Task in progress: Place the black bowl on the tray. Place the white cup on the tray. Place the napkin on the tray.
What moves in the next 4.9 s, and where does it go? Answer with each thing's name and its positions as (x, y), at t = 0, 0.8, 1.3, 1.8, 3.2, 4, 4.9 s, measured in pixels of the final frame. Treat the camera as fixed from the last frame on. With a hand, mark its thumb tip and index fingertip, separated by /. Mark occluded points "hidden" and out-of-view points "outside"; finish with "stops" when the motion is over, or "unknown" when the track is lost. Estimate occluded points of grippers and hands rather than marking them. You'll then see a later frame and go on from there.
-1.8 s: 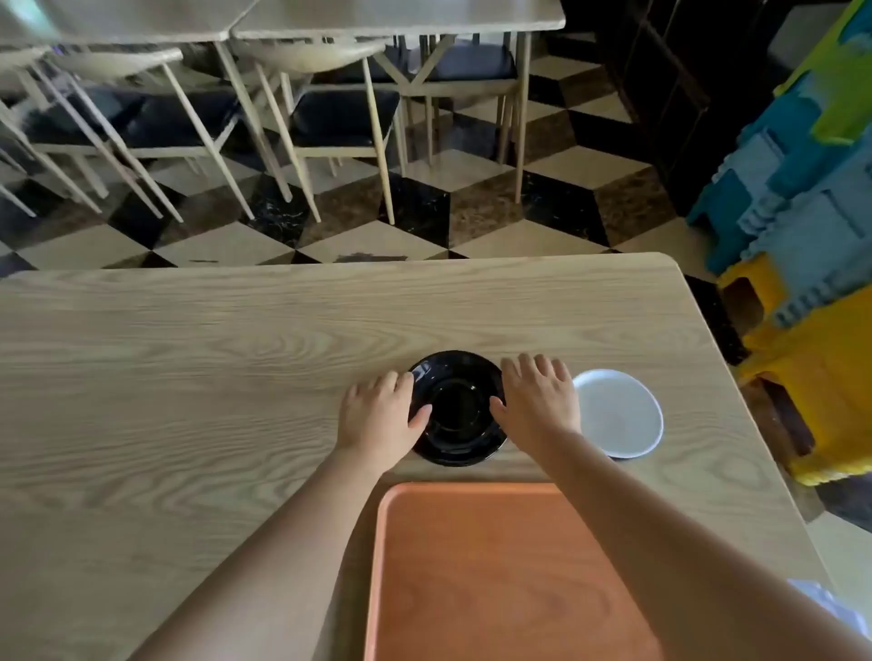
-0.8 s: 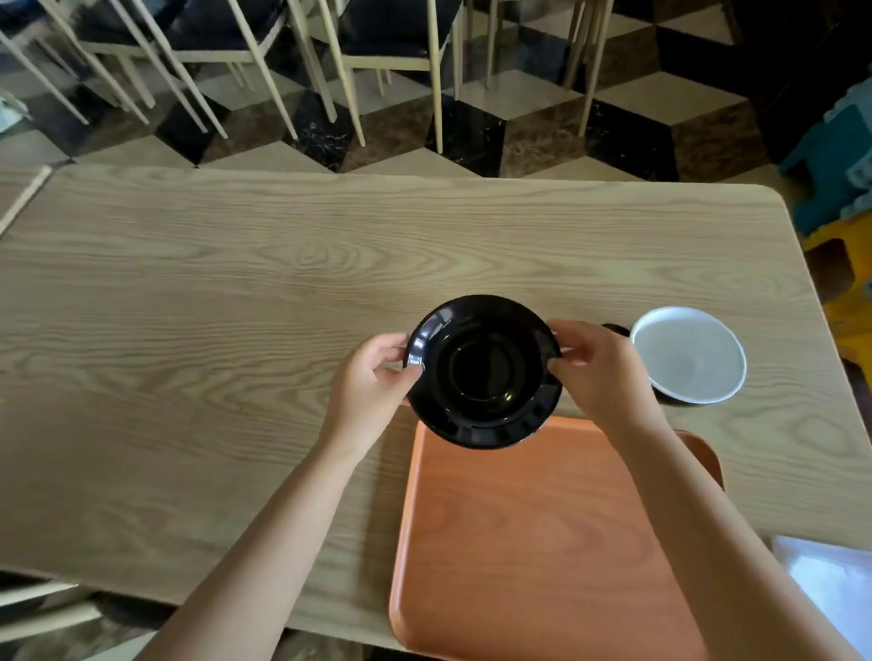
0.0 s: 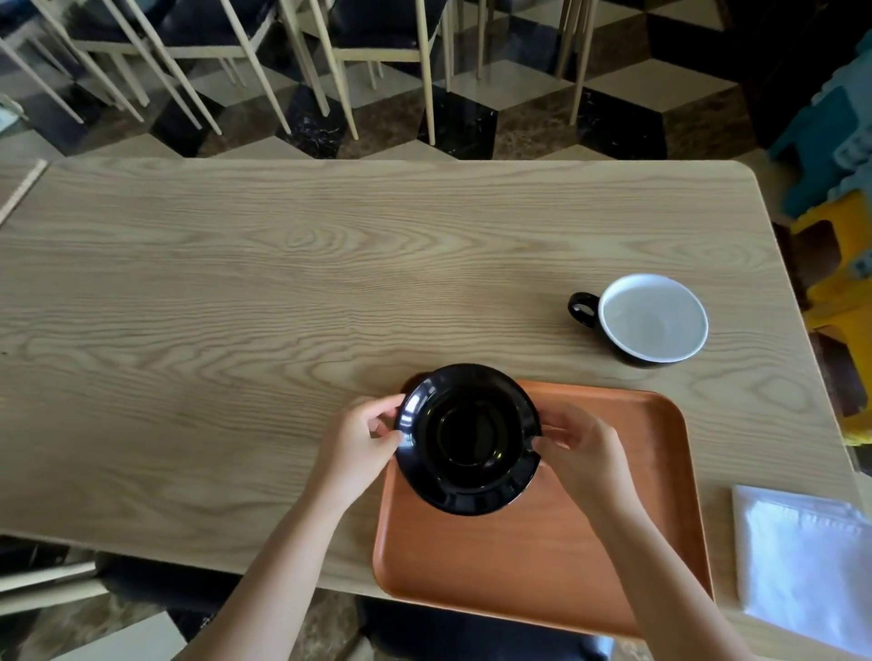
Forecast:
white cup with black handle: (651, 319) (651, 319) (651, 319) (649, 320) (640, 423) (649, 425) (649, 425)
left hand: (398, 437)/(411, 393) (395, 432)/(395, 395) (577, 361)/(577, 315) (613, 353)/(607, 301) (603, 470)/(594, 414) (735, 629)/(755, 581) (811, 592)/(799, 580)
right hand: (539, 448)/(517, 409) (526, 445)/(519, 416) (641, 385)/(663, 312) (660, 367)/(682, 311) (668, 483)/(680, 402) (842, 616)/(828, 580) (826, 619)/(856, 563)

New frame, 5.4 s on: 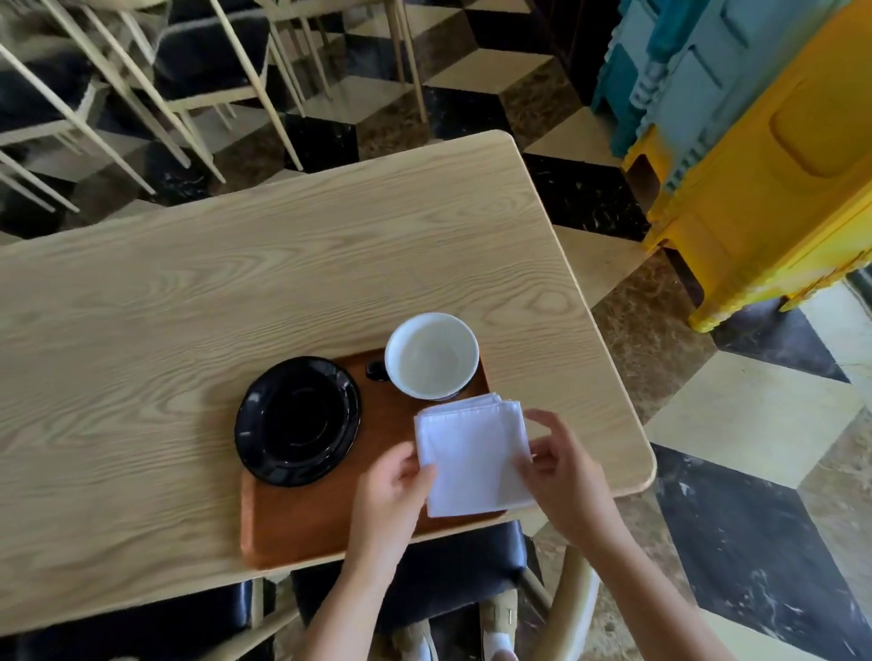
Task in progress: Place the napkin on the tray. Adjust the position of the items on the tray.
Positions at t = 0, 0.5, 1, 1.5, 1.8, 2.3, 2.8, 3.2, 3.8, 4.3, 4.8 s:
black shallow bowl: (298, 420) (298, 420) (298, 420) (298, 420) (293, 421) (289, 444) (289, 461) (291, 461) (271, 458) stops
white cup with black handle: (432, 356) (432, 356) (432, 356) (432, 356) (432, 356) (432, 356) (432, 356) (432, 356) (432, 356) (429, 357) (405, 369)
folded white napkin: (473, 457) (447, 462) stops
left hand: (436, 465)/(438, 444) (432, 509)/(419, 454) (425, 516)/(421, 466) (307, 506)/(307, 454) (259, 506)/(266, 471) (254, 531)/(266, 496) (248, 555)/(263, 512) (248, 556)/(263, 511) (365, 371)/(355, 356) (395, 370)/(387, 328) (360, 382)/(362, 346)
right hand: (516, 455)/(516, 417) (494, 503)/(486, 457) (486, 484)/(484, 444) (386, 502)/(374, 441) (354, 482)/(342, 448) (332, 489)/(336, 473) (327, 511)/(341, 490) (328, 511)/(340, 492) (432, 359)/(445, 327) (473, 355)/(462, 320) (455, 365)/(435, 334)

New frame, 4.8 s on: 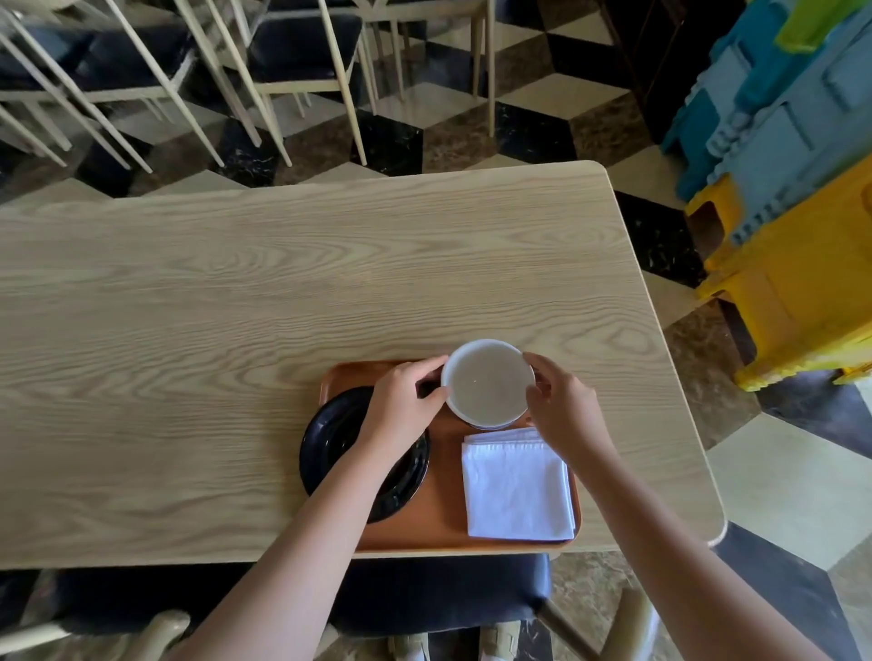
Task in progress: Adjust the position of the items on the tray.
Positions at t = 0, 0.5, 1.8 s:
folded white napkin: (518, 485) (518, 485) (488, 485)
left hand: (445, 388)/(451, 353) (440, 393)/(433, 361) (478, 536)/(481, 484)
right hand: (540, 388)/(522, 353) (534, 398)/(531, 362) (511, 507)/(512, 462)

